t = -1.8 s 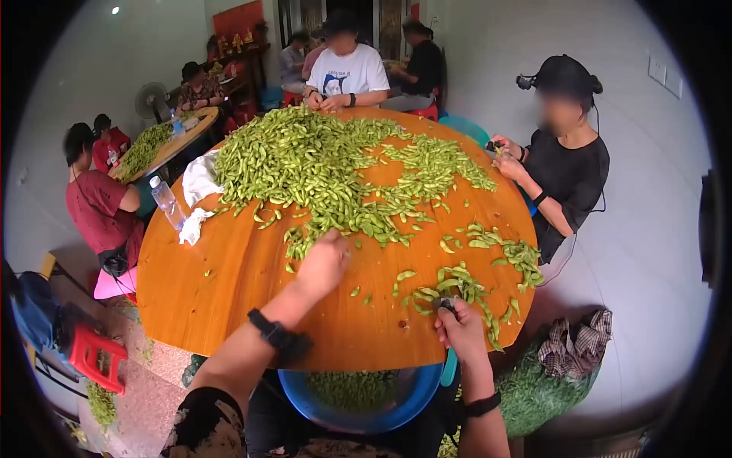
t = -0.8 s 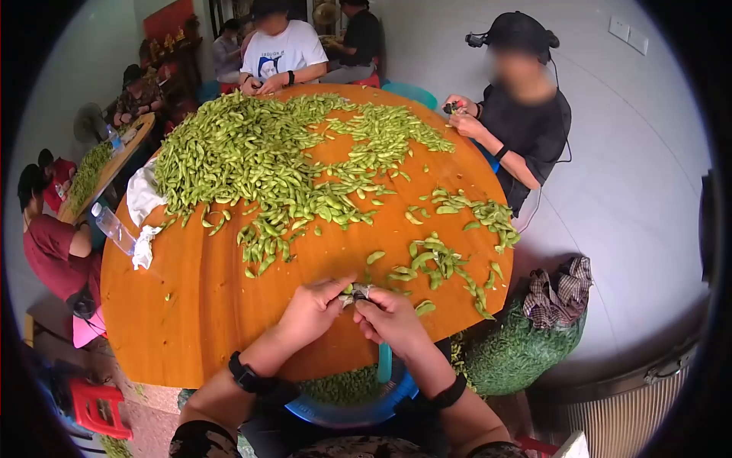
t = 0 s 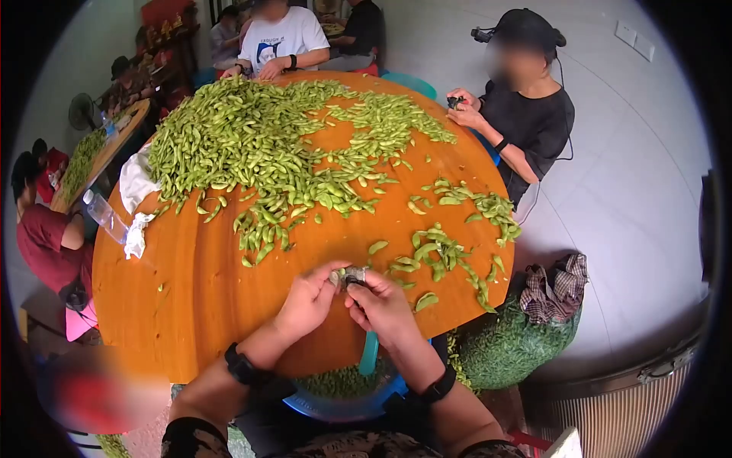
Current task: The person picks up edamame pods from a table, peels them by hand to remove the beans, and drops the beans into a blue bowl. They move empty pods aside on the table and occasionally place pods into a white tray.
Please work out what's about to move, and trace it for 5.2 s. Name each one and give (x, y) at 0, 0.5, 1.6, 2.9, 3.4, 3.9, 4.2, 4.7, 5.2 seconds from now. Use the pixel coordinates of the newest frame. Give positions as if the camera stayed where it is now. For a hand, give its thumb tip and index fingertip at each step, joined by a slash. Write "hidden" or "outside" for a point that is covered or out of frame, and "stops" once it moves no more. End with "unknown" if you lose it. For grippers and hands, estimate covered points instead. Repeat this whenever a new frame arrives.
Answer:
small knife with teal handle: (371, 330) (370, 325) (379, 321) (380, 324) (375, 329) (382, 322) (389, 315) (373, 326) (373, 327)
green edamame pod: (342, 277) (338, 274) (341, 271) (339, 258) (340, 271) (341, 277) (335, 270) (340, 278) (339, 279)
left hand: (332, 279)/(347, 263) (336, 271)/(347, 266) (333, 278)/(346, 266) (336, 288)/(342, 272) (335, 286)/(344, 269) (337, 280)/(346, 268) (329, 269)/(340, 263) (332, 276)/(340, 268) (328, 277)/(335, 279)

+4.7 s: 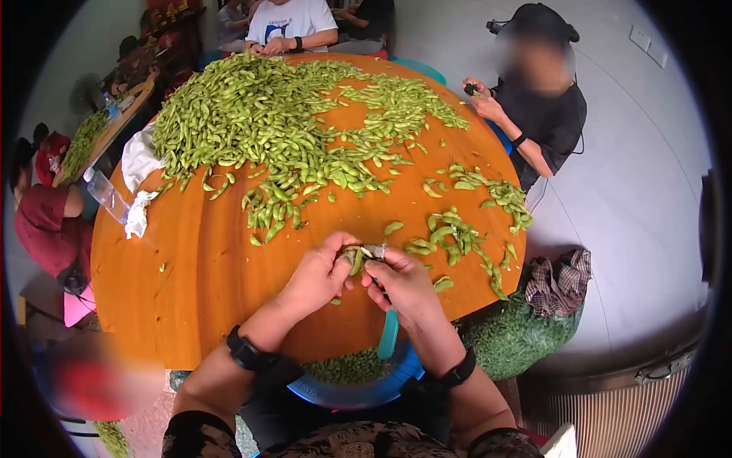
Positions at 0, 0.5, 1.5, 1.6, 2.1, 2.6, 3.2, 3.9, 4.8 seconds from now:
small knife with teal handle: (391, 309) (392, 310) hidden hidden (414, 319) (401, 324) (398, 328) (397, 328) (389, 309)
green edamame pod: (355, 259) (354, 260) (394, 227) stops
green edamame pod: hidden hidden hidden (323, 261) (367, 269) (372, 284) (363, 276) (367, 285) (357, 283)
left hand: (349, 256)/(357, 248) (344, 257)/(352, 260) (325, 283)/(331, 268) (320, 267)/(328, 255) (363, 275)/(369, 264) (369, 286)/(380, 281) (355, 276)/(366, 268) (359, 292)/(369, 270) (357, 287)/(366, 277)
right hand: (368, 262)/(360, 260) (371, 264)/(361, 257) (389, 268)/(389, 262) (406, 268)/(405, 260) (387, 282)/(377, 284) (380, 283)/(373, 285) (379, 287)/(372, 291) (378, 293)/(370, 287) (369, 292)/(364, 290)

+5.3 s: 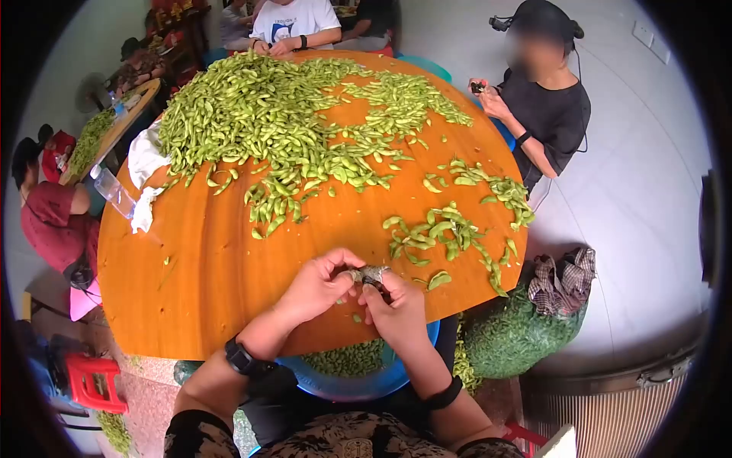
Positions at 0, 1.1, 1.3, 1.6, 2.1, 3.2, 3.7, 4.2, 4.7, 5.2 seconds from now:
small knife with teal handle: (387, 305) (393, 323) (392, 322) (391, 303) (458, 299) (406, 315) (397, 315) (402, 309) (397, 310) (472, 296)
green edamame pod: (355, 276) (366, 284) (366, 285) (367, 292) (434, 255) hidden hidden hidden hidden hidden
green edamame pod: hidden hidden hidden hidden hidden (370, 259) (365, 259) (360, 255) (358, 256) (462, 247)
green edamame pod: hidden hidden hidden hidden hidden (285, 229) (285, 229) (285, 229) (285, 229) (313, 237)
left hand: (352, 276)/(363, 268) (363, 286)/(368, 276) (361, 288)/(367, 279) (361, 293)/(367, 285) (301, 259)/(303, 242) (363, 272)/(378, 243) (360, 271)/(375, 251) (353, 258)/(366, 257) (357, 259)/(369, 253) (276, 248)/(288, 236)
right hand: (365, 287)/(360, 283) (373, 286)/(377, 294) (369, 290)/(377, 298) (369, 294)/(377, 302) (439, 266)/(443, 275) (382, 274)/(379, 283) (378, 268)/(373, 275) (375, 270)/(368, 270) (372, 269)/(365, 265) (469, 255)/(464, 257)

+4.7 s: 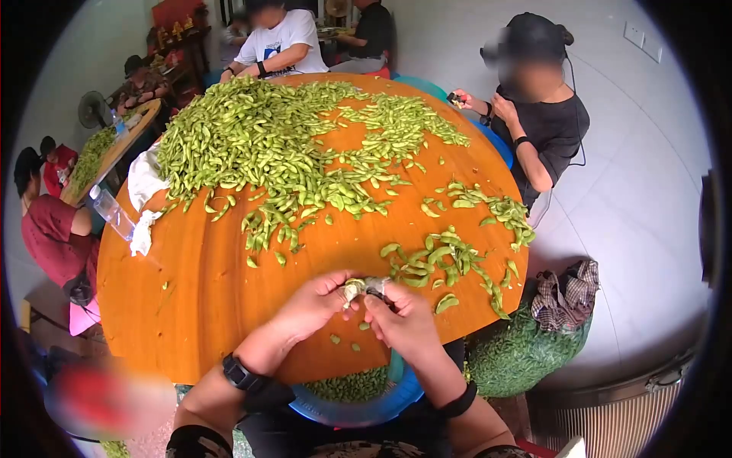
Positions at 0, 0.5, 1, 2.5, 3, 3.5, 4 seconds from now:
small knife with teal handle: (396, 339) (472, 321) (426, 315) (402, 339) (439, 322) (459, 321) (414, 347)
green edamame pod: (355, 285) (461, 273) hidden hidden hidden hidden hidden
green edamame pod: (280, 259) (309, 267) (342, 275) (361, 286) (415, 276) hidden hidden
green edamame pod: (252, 262) (252, 262) (252, 262) (252, 262) (252, 262) (306, 274) (369, 286)
left hand: (354, 289)/(366, 282) (273, 277)/(284, 265) (334, 280)/(350, 270) (355, 293)/(369, 282) (332, 306)/(349, 292) (234, 265)/(244, 257) (362, 289)/(366, 281)
right hand: (369, 299)/(363, 295) (468, 280)/(463, 282) (405, 301)/(399, 295) (372, 302)/(363, 300) (424, 288)/(417, 283) (445, 291)/(441, 288) (387, 309)/(375, 304)

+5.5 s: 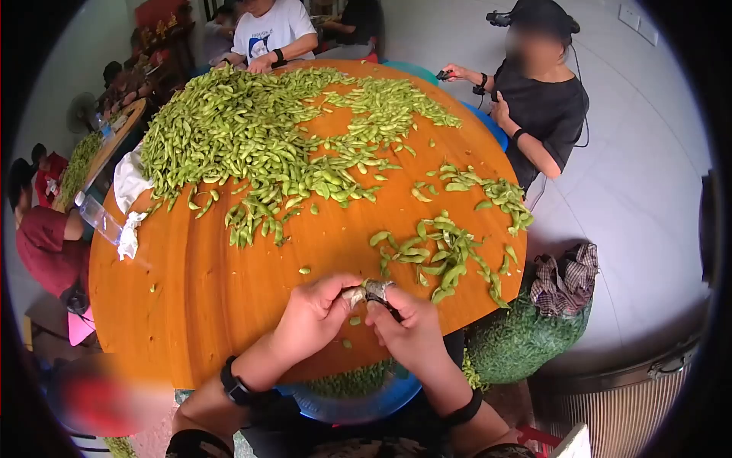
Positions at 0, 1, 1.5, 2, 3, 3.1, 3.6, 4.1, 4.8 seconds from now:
small knife with teal handle: (397, 323) (400, 325) (437, 298) (418, 307) (387, 339) (388, 338) (385, 338) (380, 345) (437, 310)
green edamame pod: (364, 289) (365, 297) (430, 269) hidden hidden hidden hidden hidden hidden
green edamame pod: hidden hidden hidden (277, 236) (352, 285) (349, 284) (341, 282) (339, 291) (422, 261)
left hand: (351, 299)/(357, 282) (360, 303)/(368, 290) (302, 299)/(302, 293) (270, 247)/(272, 237) (339, 294)/(356, 278) (336, 290)/(354, 279) (335, 289)/(343, 276) (328, 298)/(342, 282) (303, 312)/(314, 295)
right hand: (372, 305)/(365, 301) (378, 310)/(370, 307) (426, 289)/(428, 285) (394, 294)/(388, 290) (362, 294)/(354, 295) (362, 294)/(353, 294) (355, 294)/(347, 292) (353, 305)/(347, 303) (424, 278)/(415, 271)

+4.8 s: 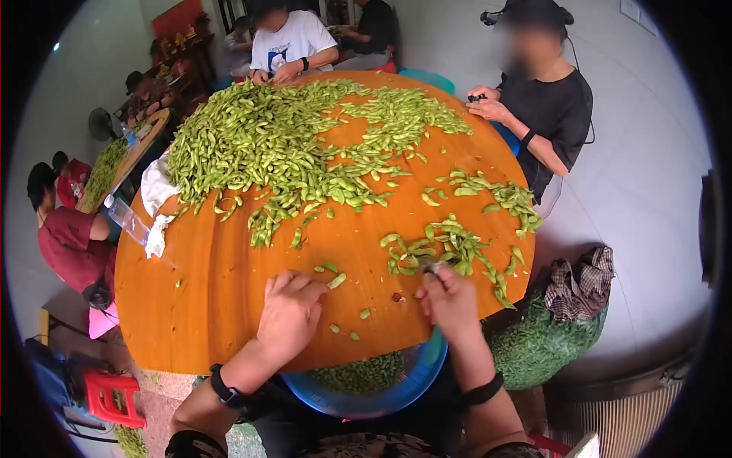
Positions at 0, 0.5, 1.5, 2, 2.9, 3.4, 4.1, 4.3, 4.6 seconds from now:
small knife with teal handle: (439, 307) (413, 309) (397, 318) (390, 322) (446, 315) (394, 323) (388, 324) stops
green edamame pod: (328, 268) (341, 275) (368, 289) (358, 289) (428, 265) hidden hidden hidden hidden
green edamame pod: hidden hidden hidden hidden (263, 219) (352, 272) (352, 274) (345, 273) (345, 272)
left hand: (314, 304)/(325, 289) (320, 273)/(331, 265) (355, 292)/(364, 274) (352, 295)/(364, 282) (261, 230)/(256, 225) (340, 285)/(355, 266) (340, 279)/(358, 266) (337, 269)/(351, 263) (343, 272)/(353, 263)
right hand: (428, 276)/(419, 270) (395, 291)/(390, 288) (374, 295)/(366, 289) (367, 300)/(361, 296) (427, 279)/(421, 280) (364, 286)/(361, 296) (367, 283)/(360, 283) (365, 282)/(358, 281) (360, 282)/(352, 280)

